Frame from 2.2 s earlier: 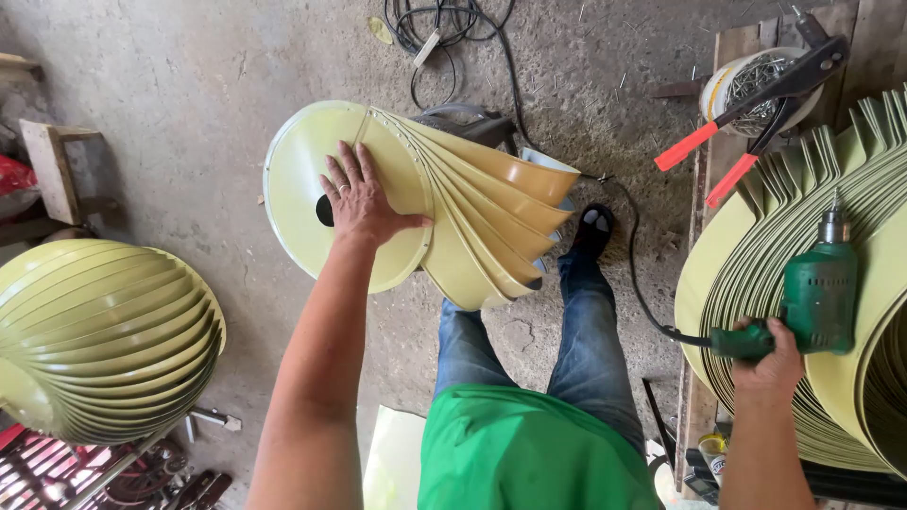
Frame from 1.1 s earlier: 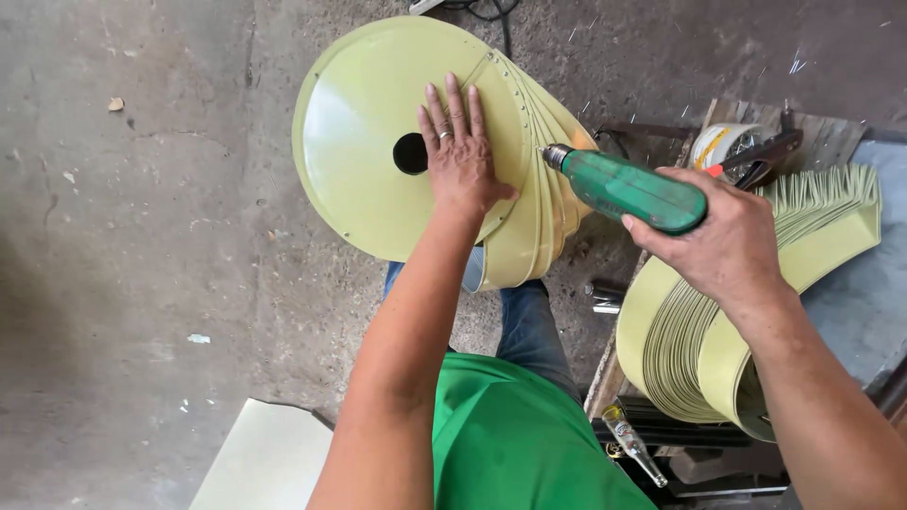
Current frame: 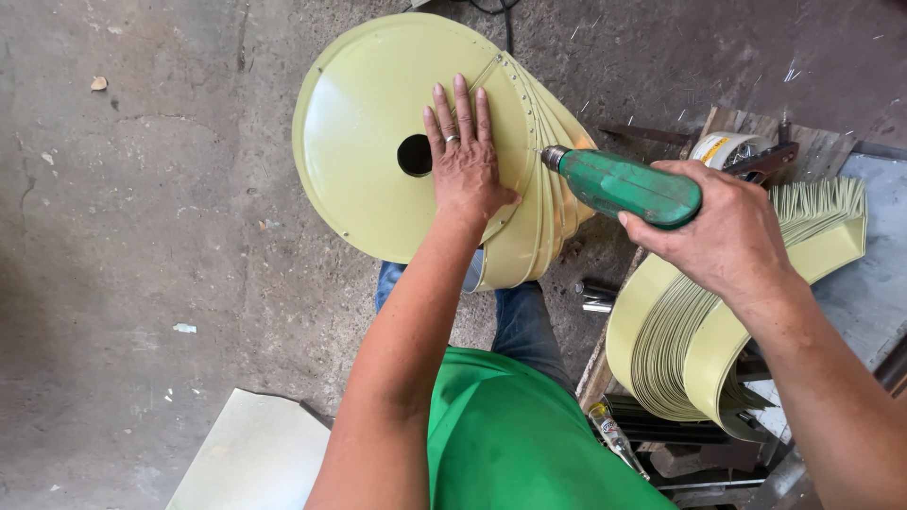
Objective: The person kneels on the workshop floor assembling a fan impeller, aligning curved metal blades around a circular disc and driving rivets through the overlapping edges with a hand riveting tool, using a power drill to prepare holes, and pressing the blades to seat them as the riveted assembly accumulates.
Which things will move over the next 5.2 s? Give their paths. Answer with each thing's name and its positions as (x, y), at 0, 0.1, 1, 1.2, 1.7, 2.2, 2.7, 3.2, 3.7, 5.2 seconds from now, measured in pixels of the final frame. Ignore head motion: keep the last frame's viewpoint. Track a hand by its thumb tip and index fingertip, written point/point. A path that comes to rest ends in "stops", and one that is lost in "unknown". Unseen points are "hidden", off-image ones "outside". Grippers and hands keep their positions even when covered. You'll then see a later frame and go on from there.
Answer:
green power drill: (624, 187) (617, 189) (598, 178) (600, 171) (604, 170) (600, 170) (598, 171) (596, 170) (595, 166) (588, 166)
right hand: (626, 222)/(656, 167) (619, 225)/(642, 163) (598, 219)/(622, 152) (602, 204)/(623, 141) (606, 201)/(624, 138) (606, 204)/(622, 139) (602, 205)/(623, 139) (599, 204)/(619, 138) (598, 201)/(620, 137) (590, 201)/(610, 135)

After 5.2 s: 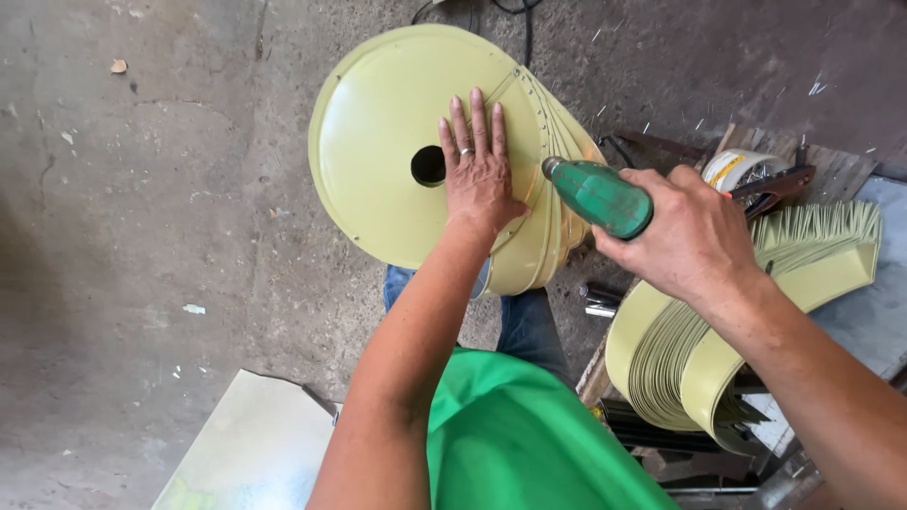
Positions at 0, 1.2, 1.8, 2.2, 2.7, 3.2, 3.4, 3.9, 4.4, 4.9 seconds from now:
green power drill: (599, 197) (700, 338) (680, 333) (708, 322) stops
hand riveter with orange grips: (771, 187) (771, 187) (771, 187) (756, 218) (743, 244) (579, 227) (571, 226) (536, 202) (536, 232) (538, 229)
yellow disc with riveted blades: (449, 157) (490, 181) (499, 184) (498, 186) (476, 176) (427, 169) (418, 164) (413, 157) stops
left hand: (527, 214)/(492, 103) (508, 214)/(479, 94) (508, 214)/(484, 98) (513, 225)/(480, 109) (511, 223)/(473, 104) (496, 219)/(457, 103) (493, 220)/(455, 102) (486, 222)/(458, 111) (493, 221)/(530, 179) (492, 223)/(532, 179)
right hand: (598, 237)/(624, 173) (736, 363)/(710, 340) (697, 357)/(671, 369) (743, 210)/(751, 228) (712, 229)/(717, 220) (552, 226)/(588, 198) (546, 225)/(584, 197) (540, 223)/(569, 200) (528, 235)/(562, 189) (523, 232)/(544, 230)

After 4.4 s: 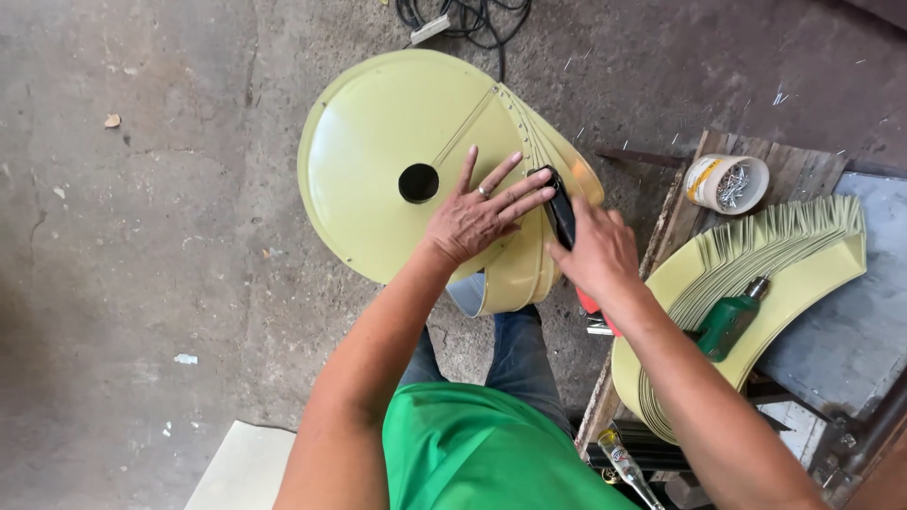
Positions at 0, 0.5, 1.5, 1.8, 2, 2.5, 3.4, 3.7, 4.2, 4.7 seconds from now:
hand riveter with orange grips: (568, 234) (567, 235) (576, 240) (566, 236) (567, 236) (570, 236) (567, 237) (569, 241) (573, 250) (598, 229)
left hand: (518, 234)/(553, 189) (517, 237)/(557, 188) (517, 235)/(556, 189) (516, 236)/(555, 189) (519, 233)/(556, 188) (515, 232)/(552, 188) (522, 232)/(542, 171) (526, 233)/(521, 167) (524, 233)/(514, 160) (522, 229)/(510, 158)
right hand: (554, 243)/(583, 197) (547, 243)/(565, 241) (566, 262)/(579, 231) (545, 254)/(563, 256) (553, 249)/(570, 249) (570, 260)/(587, 222) (552, 256)/(561, 268) (552, 254)/(556, 264) (562, 275)/(576, 275) (578, 241)/(582, 255)

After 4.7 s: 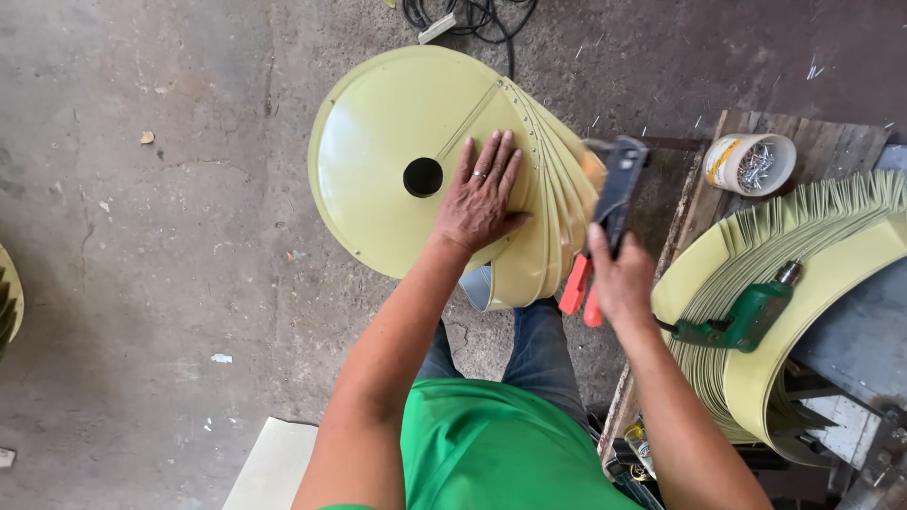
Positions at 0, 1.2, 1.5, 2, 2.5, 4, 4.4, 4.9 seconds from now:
hand riveter with orange grips: (608, 220) (728, 240) (718, 242) (718, 248) (719, 314) (600, 360) (616, 318) (716, 312)
small silver rivet: hidden hidden hidden (737, 186) (809, 302) hidden hidden hidden
left hand: (530, 222)/(515, 150) (694, 283)/(673, 270) (691, 282)/(672, 276) (687, 287)/(670, 279) (660, 333)/(640, 307) (574, 388)/(533, 370) (593, 373)/(552, 362) (665, 344)/(655, 313)
right hand: (587, 232)/(593, 246) (729, 197)/(734, 193) (698, 181)/(713, 173) (740, 191)/(740, 191) (820, 320)/(819, 304) (557, 354)/(564, 300) (568, 294)/(568, 283) (668, 304)/(649, 289)

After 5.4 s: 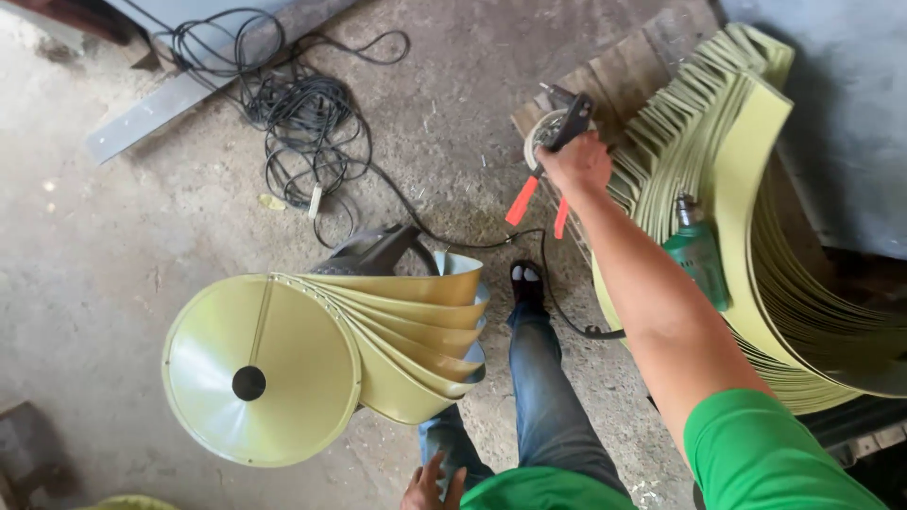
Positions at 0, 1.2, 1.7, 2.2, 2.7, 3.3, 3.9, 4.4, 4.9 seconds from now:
hand riveter with orange grips: (557, 149) (530, 168) stops
yellow disc with riveted blades: (309, 357) (309, 357) (309, 357) (309, 357) (302, 342) (300, 337) (304, 335) (316, 334) (291, 347)
curved yellow metal blade: (734, 227) (830, 227) outside (579, 332) (473, 379) (428, 381) (403, 394) (395, 388) (383, 385)
left hand: (464, 471)/(441, 446) (758, 453)/(787, 408) outside (498, 492)/(491, 484) (334, 415)/(360, 398) (315, 409)/(344, 391) (317, 408)/(342, 390) (323, 408)/(352, 392) (323, 358)/(305, 352)
right hand: (537, 149)/(582, 142) outside unknown

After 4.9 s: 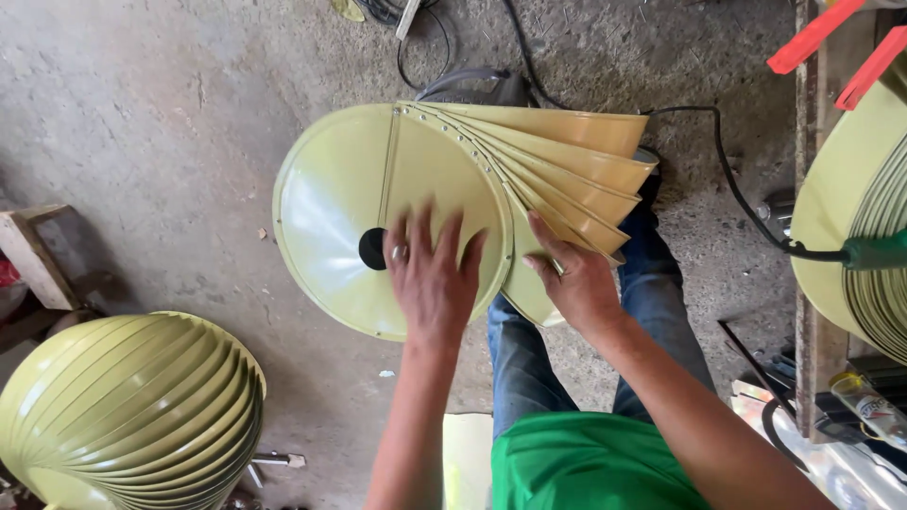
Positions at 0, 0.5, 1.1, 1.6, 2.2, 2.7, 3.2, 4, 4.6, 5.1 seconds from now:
yellow disc with riveted blades: (439, 213) (436, 208) (449, 199) (459, 188) (465, 185) (469, 176) (455, 189) stops
curved yellow metal blade: (526, 283) (526, 283) (529, 273) (531, 261) (548, 273) (542, 267) (526, 264) (546, 271) stops
left hand: (480, 236)/(456, 223) (517, 227)/(492, 205) (387, 168)/(356, 136) (368, 160)/(358, 132) (371, 150)/(359, 134) (389, 171)/(362, 142) (380, 184)/(354, 156) (386, 102)/(326, 82) (397, 111)/(352, 80) (399, 113)/(349, 81)
right hand: (525, 261)/(531, 213) (530, 262)/(532, 213) (529, 263)/(534, 212) (529, 258)/(535, 206) (537, 246)/(547, 196) (534, 241)/(544, 191) (540, 278)/(550, 226) (553, 266)/(571, 224) stops

